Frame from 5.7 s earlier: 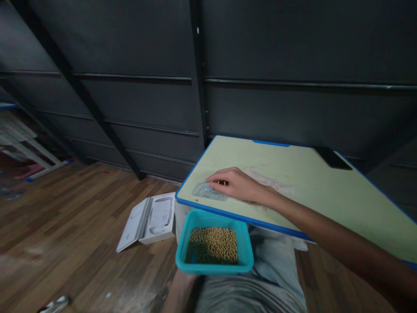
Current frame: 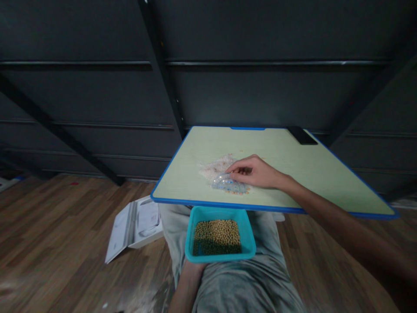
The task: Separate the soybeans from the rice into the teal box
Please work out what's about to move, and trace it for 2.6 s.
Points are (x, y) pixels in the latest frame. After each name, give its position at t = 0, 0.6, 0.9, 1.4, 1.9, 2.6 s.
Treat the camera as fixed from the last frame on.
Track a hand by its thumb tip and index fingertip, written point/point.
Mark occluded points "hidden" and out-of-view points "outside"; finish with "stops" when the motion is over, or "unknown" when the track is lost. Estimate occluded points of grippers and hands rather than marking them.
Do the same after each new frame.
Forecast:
clear plastic protractor: (229, 183) (228, 186) (227, 187) (226, 191) (225, 194) (230, 169)
right hand: (233, 177)/(227, 176) (232, 181)/(225, 180) (231, 182)/(225, 181) (231, 187)/(224, 185) (230, 190)/(223, 187) (235, 165)/(229, 163)

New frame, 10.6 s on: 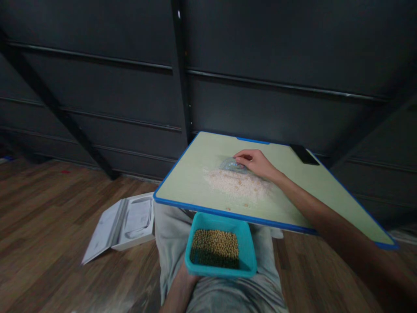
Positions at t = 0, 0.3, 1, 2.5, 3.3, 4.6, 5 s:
clear plastic protractor: (232, 165) (232, 168) (232, 177) (226, 197) (223, 202) (232, 204) (232, 191)
right hand: (236, 160)/(233, 161) (235, 163)/(232, 164) (237, 171)/(231, 171) (230, 191)/(223, 189) (227, 197)/(220, 195) (237, 198)/(232, 197) (236, 187)/(231, 185)

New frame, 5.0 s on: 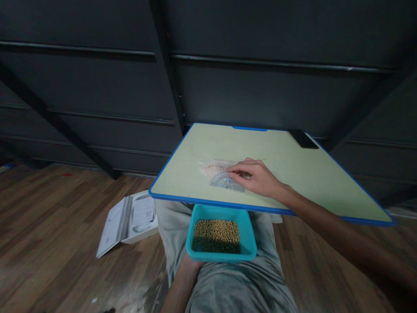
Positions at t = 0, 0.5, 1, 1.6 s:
clear plastic protractor: (227, 181) (230, 170) (232, 164) (234, 162)
right hand: (231, 176)/(226, 175) (235, 167)/(230, 166) (240, 160)/(234, 160) (241, 157)/(234, 156)

